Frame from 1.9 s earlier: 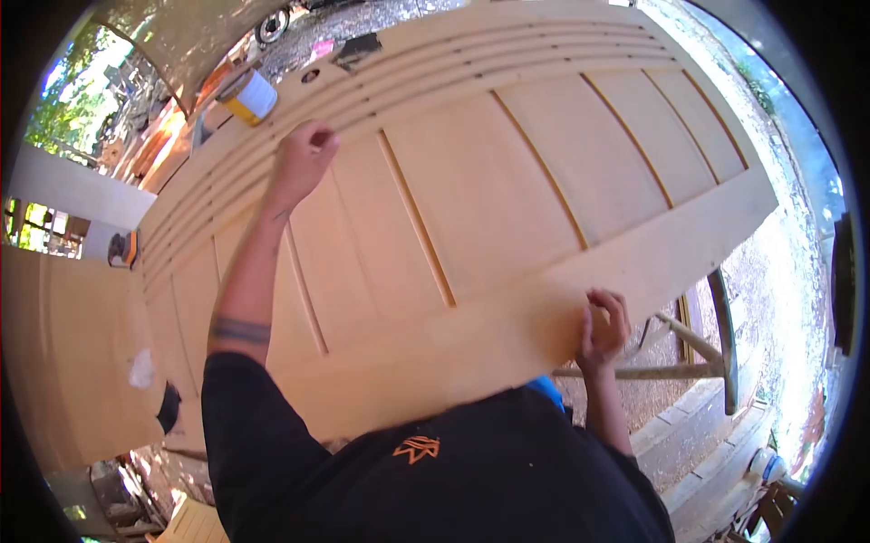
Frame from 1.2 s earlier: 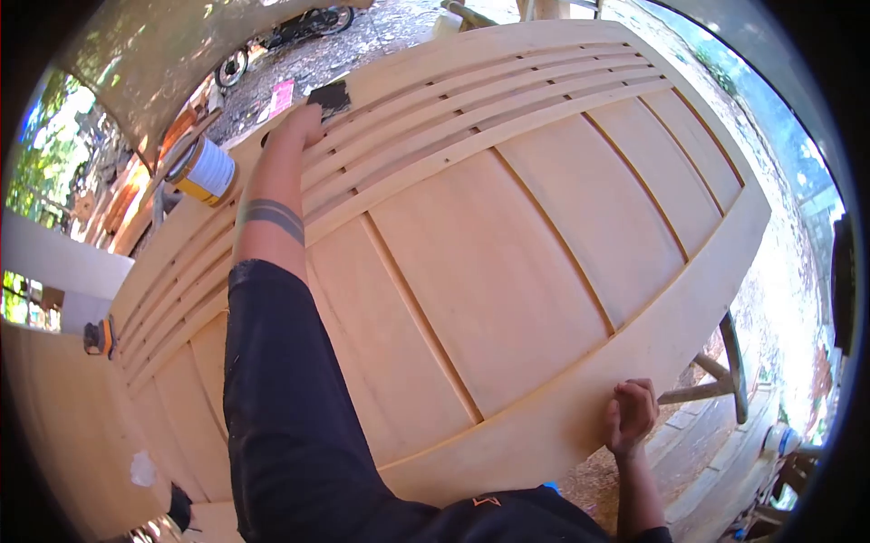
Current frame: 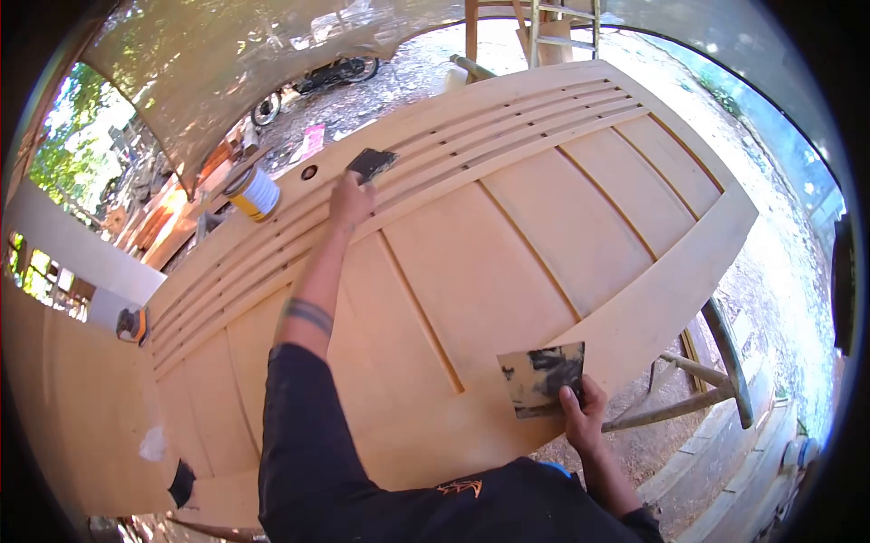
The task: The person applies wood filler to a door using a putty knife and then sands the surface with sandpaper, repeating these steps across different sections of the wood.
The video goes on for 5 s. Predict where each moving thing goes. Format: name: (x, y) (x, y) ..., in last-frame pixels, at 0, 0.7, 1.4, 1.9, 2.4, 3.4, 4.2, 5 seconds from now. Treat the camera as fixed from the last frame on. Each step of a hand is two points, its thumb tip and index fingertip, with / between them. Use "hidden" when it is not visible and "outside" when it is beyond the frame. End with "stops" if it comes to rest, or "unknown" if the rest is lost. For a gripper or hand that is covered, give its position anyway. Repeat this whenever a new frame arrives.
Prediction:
square scraper with yellow filler patch: (542, 379) (569, 368) (513, 373) (515, 382) (631, 343) (616, 373) (623, 372) (494, 457)
black tapered scraper: (370, 166) (423, 213) (539, 359) (539, 359) (539, 359) (540, 373) (667, 365) (613, 424)
yellow and white filler can with stick on top: (253, 191) (253, 191) (253, 191) (258, 192) (339, 320) (359, 368) stops
left hand: (373, 182)/(360, 178) (413, 197)/(410, 199) (269, 187)/(238, 165) (263, 180)/(238, 156) (354, 334)/(319, 267) (538, 375)/(520, 353) (615, 401)/(624, 364) (486, 485)/(490, 462)
right hand: (562, 387)/(556, 384) (582, 378)/(578, 367) (532, 384)/(539, 375) (536, 391)/(544, 377) (647, 360)/(646, 342) (644, 394)/(651, 370) (673, 377)/(666, 358) (625, 431)/(622, 382)

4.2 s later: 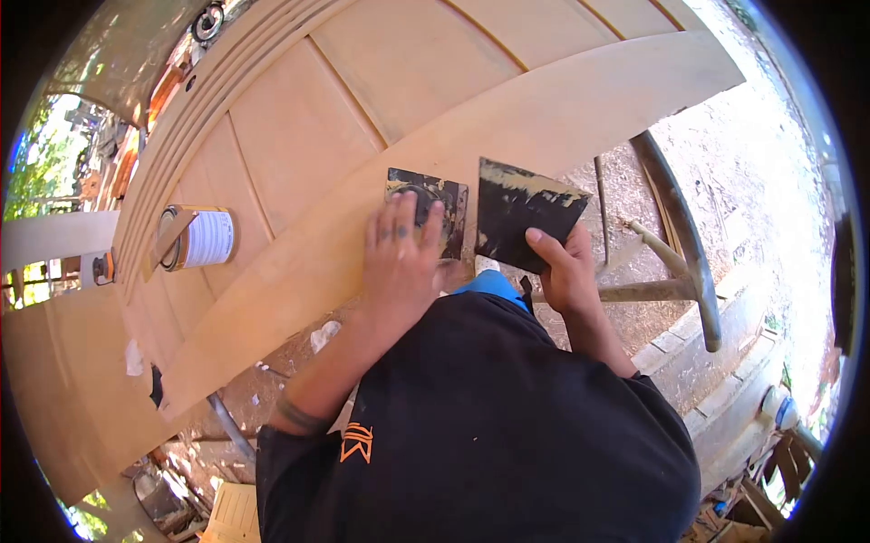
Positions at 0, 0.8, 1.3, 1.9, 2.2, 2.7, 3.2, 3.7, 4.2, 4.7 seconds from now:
square scraper with yellow filler patch: (427, 214) (287, 312) (281, 314) (323, 309) (319, 309) (324, 312) (319, 287) (317, 277) stops
black tapered scraper: (525, 214) (410, 287) (364, 266) (372, 240) (371, 238) stops
left hand: (439, 257)/(429, 203) (297, 343)/(285, 317) (298, 329)/(284, 301) (347, 333)/(342, 280) (346, 329)/(338, 281) (358, 319)/(353, 279) (351, 300)/(347, 258) (345, 292)/(344, 249) (347, 295)/(347, 254) (349, 284)/(343, 244)
right hand: (527, 233)/(522, 203) (418, 300)/(408, 227) (391, 303)/(352, 255) (394, 276)/(377, 245) (394, 274)/(372, 245) (394, 274)/(371, 253) (392, 274)/(372, 251) (397, 274)/(373, 253) (394, 271)/(372, 252) (390, 273)/(373, 251)

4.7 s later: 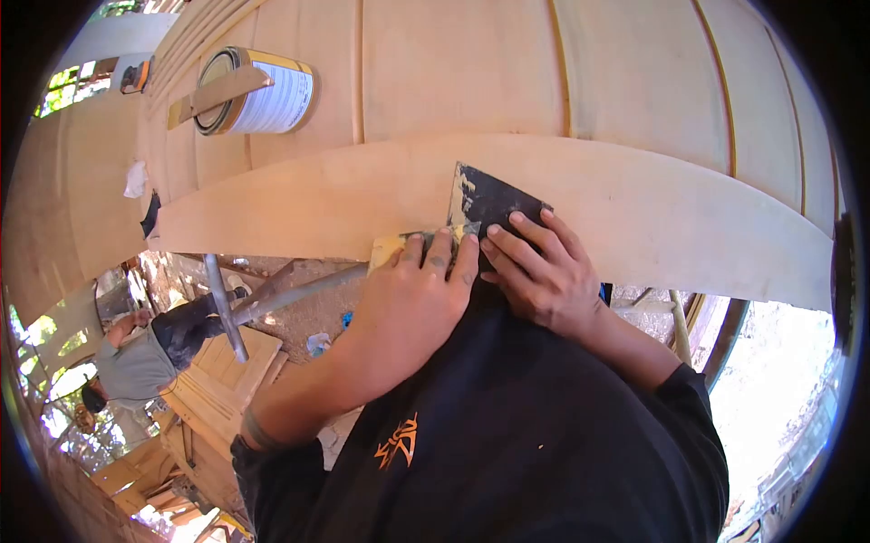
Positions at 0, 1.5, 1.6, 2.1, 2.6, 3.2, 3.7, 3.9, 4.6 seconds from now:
square scraper with yellow filler patch: (421, 255) (378, 244) (380, 252) (411, 265) (427, 249) (423, 221) (379, 200) (392, 229) (434, 270)
black tapered scraper: (496, 213) (484, 219) (483, 223) (496, 239) (497, 233) (502, 240) (492, 258) (518, 225) (528, 211)
left hand: (446, 273)/(463, 222) (372, 285)/(390, 231) (359, 289)/(377, 236) (438, 290)/(455, 240) (448, 269)/(465, 219) (440, 250)/(462, 198) (370, 253)/(385, 188) (369, 266)/(394, 216) (463, 300)/(481, 259)
right hand: (492, 275)/(489, 244) (490, 277)/(489, 247) (492, 278)/(494, 246) (508, 284)/(495, 265) (506, 279)/(500, 265) (503, 280)/(499, 270) (514, 281)/(508, 268) (529, 222)/(543, 187) (521, 264)/(538, 223)

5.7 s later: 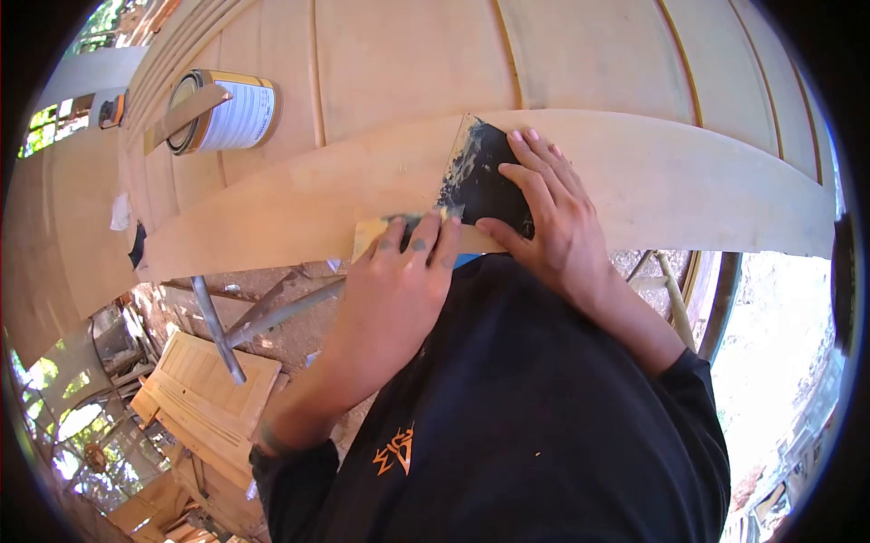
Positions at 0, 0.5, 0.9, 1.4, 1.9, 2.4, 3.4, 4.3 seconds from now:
square scraper with yellow filler patch: (402, 238) (406, 230) (408, 215) (417, 230) hidden hidden hidden (399, 263)
black tapered scraper: (485, 176) (490, 175) (493, 174) (491, 179) (493, 178) (489, 180) (475, 217) (488, 206)
left hand: (428, 256)/(454, 207) (433, 254)/(449, 206) (428, 253)/(447, 203) (414, 268)/(433, 220) (412, 249)/(451, 205) (429, 236)/(462, 195) (421, 305)/(438, 255) (434, 285)/(443, 244)
right hand: (490, 219)/(509, 167) (490, 220)/(510, 161) (490, 221)/(509, 164) (493, 224)/(509, 168) (490, 234)/(507, 170) (490, 230)/(504, 168) (501, 273)/(490, 251) (498, 257)/(486, 242)

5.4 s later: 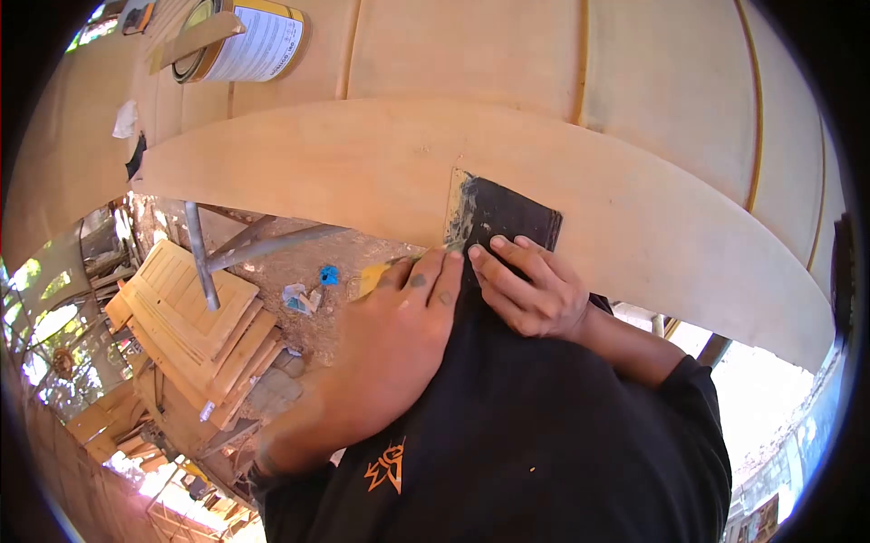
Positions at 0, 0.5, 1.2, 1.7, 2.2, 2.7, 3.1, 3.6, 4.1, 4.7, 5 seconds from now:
square scraper with yellow filler patch: (400, 277) (411, 288) (424, 282) (429, 270) (355, 313) (368, 261) (372, 274) (390, 256) (392, 258) (396, 249) (401, 249)
black tapered scraper: (500, 224) (500, 226) (498, 226) (501, 225) (490, 243) (484, 249) (489, 244) (502, 225) stops
left hand: (435, 308)/(449, 253) (426, 318)/(455, 258) (448, 310)/(450, 257) (453, 300)/(453, 242) (354, 331)/(349, 293) (375, 281)/(379, 245) (391, 302)/(410, 260) (431, 293)/(442, 249) (428, 296)/(441, 253) (436, 280)/(447, 237) (429, 280)/(450, 231)
right hand: (489, 277)/(487, 268) (488, 287)/(490, 279) (494, 294)/(488, 281) (491, 290)/(490, 277) (495, 295)/(486, 280) (506, 292)/(479, 275) (496, 287)/(478, 274) (491, 282)/(482, 268) stops

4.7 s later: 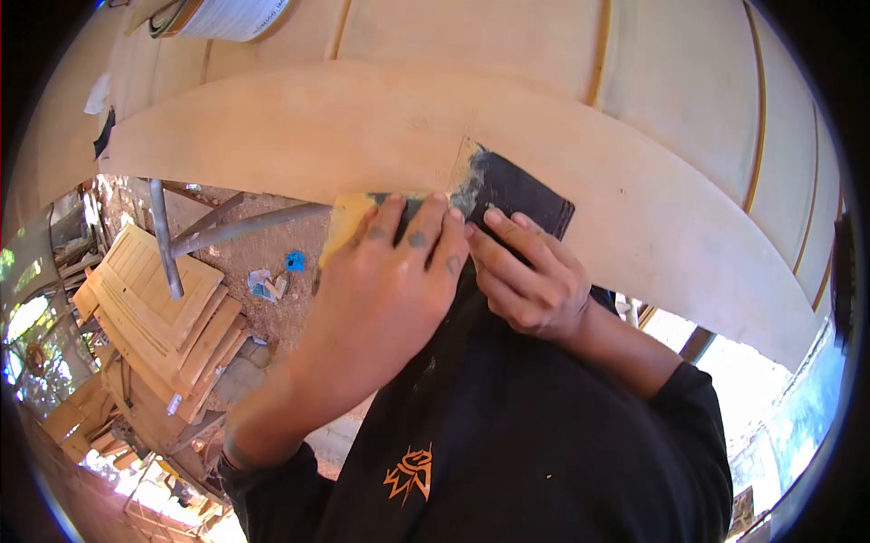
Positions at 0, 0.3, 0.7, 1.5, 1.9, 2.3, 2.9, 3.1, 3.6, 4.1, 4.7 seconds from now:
square scraper with yellow filler patch: (385, 227) (390, 227) (381, 240) (397, 214) (403, 210) (398, 214) (404, 219) (420, 199) (425, 193) (417, 188) (426, 183)
left hand: (429, 265)/(444, 215) (421, 264)/(449, 209) (425, 275)/(441, 225) (434, 255)/(453, 200) (441, 251)/(457, 197) (430, 250)/(454, 197) (434, 253)/(452, 204) (446, 237)/(466, 185) (441, 237)/(480, 182) (445, 232)/(463, 179) (457, 225)/(477, 170)

